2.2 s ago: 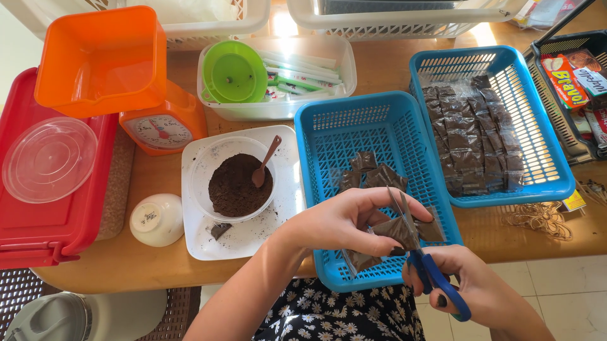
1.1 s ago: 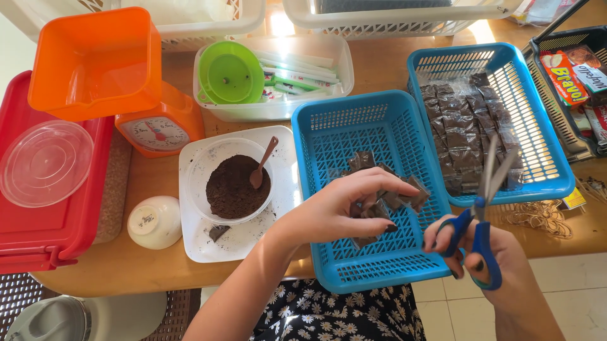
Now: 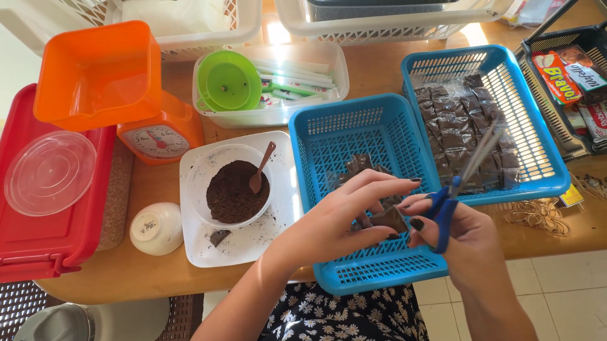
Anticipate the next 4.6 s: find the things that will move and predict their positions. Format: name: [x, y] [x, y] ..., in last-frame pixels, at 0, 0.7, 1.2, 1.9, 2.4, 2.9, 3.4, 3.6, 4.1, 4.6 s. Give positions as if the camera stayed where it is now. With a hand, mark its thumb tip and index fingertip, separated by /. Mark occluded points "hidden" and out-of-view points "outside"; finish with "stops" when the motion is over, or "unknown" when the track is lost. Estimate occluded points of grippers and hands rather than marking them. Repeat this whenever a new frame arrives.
blue-handled scissors: [454, 186] [461, 171] [428, 254] [412, 247] [412, 247] [412, 247] [414, 248] [411, 250] [414, 249] [410, 245]
strip of brown powder sachets: [387, 216] [389, 217] [375, 192] [381, 203] [380, 207] [379, 208] [378, 207] [382, 216] stops
left hand: [392, 231]/[414, 186] [387, 233]/[397, 223] [381, 207]/[392, 175] [386, 219]/[406, 190] [388, 226]/[406, 193] [388, 229]/[406, 195] [387, 227]/[406, 196] [390, 234]/[413, 204] [389, 234]/[411, 201] [386, 232]/[408, 202]
right hand: [415, 220]/[412, 214] [422, 202]/[421, 202] [436, 296]/[418, 290] [419, 284]/[410, 288] [414, 283]/[405, 287] [421, 287]/[410, 290] [415, 293]/[423, 296] [416, 291]/[411, 294] [413, 292]/[416, 296] [412, 282]/[412, 289]

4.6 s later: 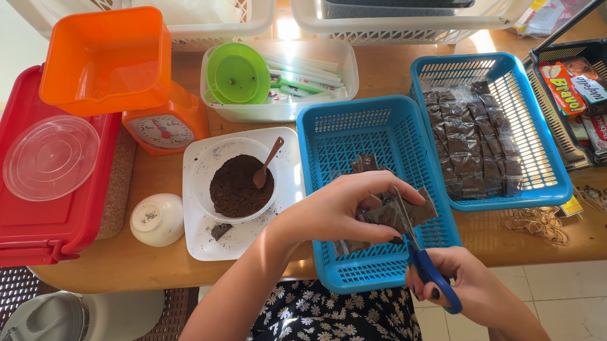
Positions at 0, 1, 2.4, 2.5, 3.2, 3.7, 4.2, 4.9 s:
blue-handled scissors: [414, 247] [417, 250] [442, 214] [453, 204] [457, 164] [473, 167] [418, 243] [409, 243]
strip of brown powder sachets: [392, 215] [395, 224] [383, 204] [383, 197] [387, 195] [391, 202] [385, 182] [381, 205]
left hand: [396, 233]/[420, 203] [392, 238]/[414, 209] [393, 211]/[410, 193] [387, 200]/[402, 183] [383, 197]/[395, 168] [391, 218]/[407, 196] [379, 191]/[397, 166] [378, 217]/[400, 189]
right hand: [416, 284]/[414, 291] [426, 293]/[418, 296] [441, 260]/[418, 258] [449, 246]/[425, 244] [423, 197]/[411, 185] [437, 202]/[422, 190] [424, 284]/[418, 288] [417, 284]/[418, 289]

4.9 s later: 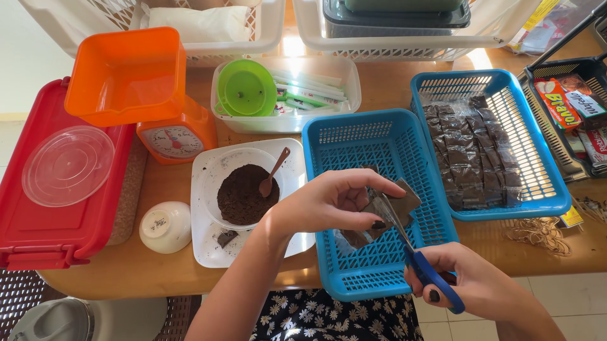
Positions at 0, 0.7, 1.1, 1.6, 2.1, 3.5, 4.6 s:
blue-handled scissors: [410, 249] [408, 251] [411, 255] [411, 256] [411, 256] [407, 254] [449, 197]
strip of brown powder sachets: [382, 210] [383, 213] [381, 213] [386, 218] [388, 221] [392, 234] [384, 203]
left hand: [380, 222]/[401, 196] [378, 225]/[402, 200] [377, 224]/[398, 199] [383, 233]/[406, 206] [384, 238]/[407, 210] [392, 245]/[416, 222] [384, 201]/[396, 183]
right hand: [419, 289]/[419, 296] [416, 289]/[414, 294] [412, 295]/[428, 299] [416, 295]/[418, 297] [418, 297]/[420, 300] [418, 292]/[413, 296] [427, 232]/[415, 225]

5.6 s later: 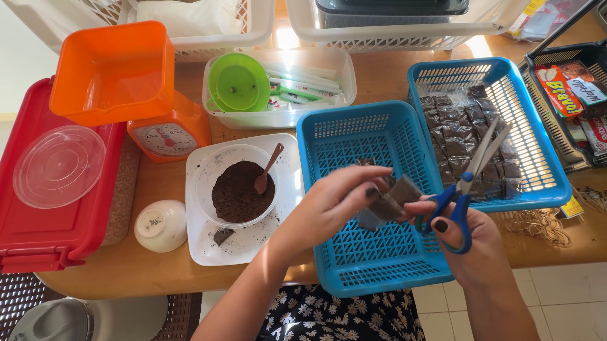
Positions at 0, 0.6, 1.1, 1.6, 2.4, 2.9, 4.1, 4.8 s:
blue-handled scissors: [465, 182] [446, 210] [414, 242] [410, 245] [412, 248] [412, 248] [409, 247] [405, 245]
strip of brown powder sachets: [390, 201] [380, 191] [379, 195] [384, 203] [387, 206] [384, 206] [390, 219] [393, 225]
left hand: [371, 187]/[391, 172] [372, 195]/[387, 177] [378, 207]/[392, 186] [381, 220]/[400, 192] [383, 224]/[404, 194] [381, 224]/[403, 194] [387, 236]/[408, 205] [389, 241]/[411, 211]
right hand: [436, 222]/[416, 207] [432, 250]/[421, 238] [417, 281]/[416, 282] [415, 284]/[414, 284] [418, 286]/[412, 285] [413, 289]/[425, 291] [414, 289]/[412, 289] [415, 282]/[406, 283]

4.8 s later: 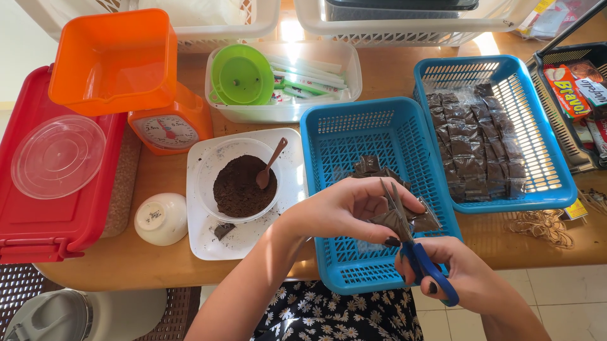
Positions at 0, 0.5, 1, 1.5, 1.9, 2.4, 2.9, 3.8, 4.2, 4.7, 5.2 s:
blue-handled scissors: [409, 243] [419, 232] [584, 152] [475, 149] [474, 146] [531, 114] [415, 161] [437, 161] [442, 158] [429, 249] [419, 248]
strip of brown powder sachets: [398, 223] [402, 214] [383, 202] [382, 203] [382, 204] [383, 209] hidden hidden hidden hidden hidden
strip of brown powder sachets: hidden [469, 153] [469, 153] [469, 153] [465, 146] [485, 140] [405, 194] [413, 207] [413, 211] [406, 190] [396, 202]
left hand: [394, 239]/[417, 209] [395, 239]/[415, 209] [374, 194]/[390, 198] [384, 206]/[386, 195] [385, 210]/[388, 197] [386, 207]/[391, 197] [389, 203]/[393, 173] [395, 216]/[400, 181] [396, 217]/[415, 204] [385, 203]/[403, 179] [387, 215]/[407, 191]
right hand: [419, 281]/[408, 281] [431, 275]/[413, 272] [531, 179]/[529, 163] [472, 159]/[482, 155] [472, 155]/[485, 145] [499, 141]/[502, 130] [407, 193]/[399, 185] [420, 190]/[422, 192] [424, 188]/[420, 184] [426, 295]/[415, 270] [423, 287]/[415, 288]

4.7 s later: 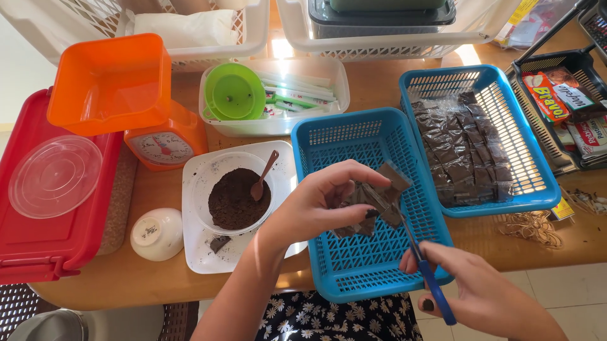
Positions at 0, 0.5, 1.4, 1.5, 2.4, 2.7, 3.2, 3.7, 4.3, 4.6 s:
blue-handled scissors: [418, 254] [407, 253] [407, 253] [407, 253] [404, 253] [403, 254] [401, 250] [400, 248] [426, 218] [420, 213]
strip of brown powder sachets: [378, 196] [372, 206] [369, 208] [368, 208] [369, 221] [369, 222] [375, 228] [376, 230] [366, 213] [370, 209]
left hand: [369, 209]/[384, 186] [372, 221]/[389, 197] [368, 225]/[391, 202] [368, 226]/[391, 202] [379, 235]/[397, 210] [379, 235]/[397, 212] [384, 241]/[403, 217] [386, 246]/[404, 219] [379, 224]/[396, 195] [378, 209]/[395, 183]
right hand: [417, 300]/[406, 275] [412, 291]/[405, 292] [405, 288]/[415, 296] [406, 288]/[415, 296] [413, 289]/[395, 290] [409, 293]/[405, 297] [402, 290]/[404, 295] [408, 282]/[396, 287] [430, 264]/[404, 256] [398, 247]/[387, 226]

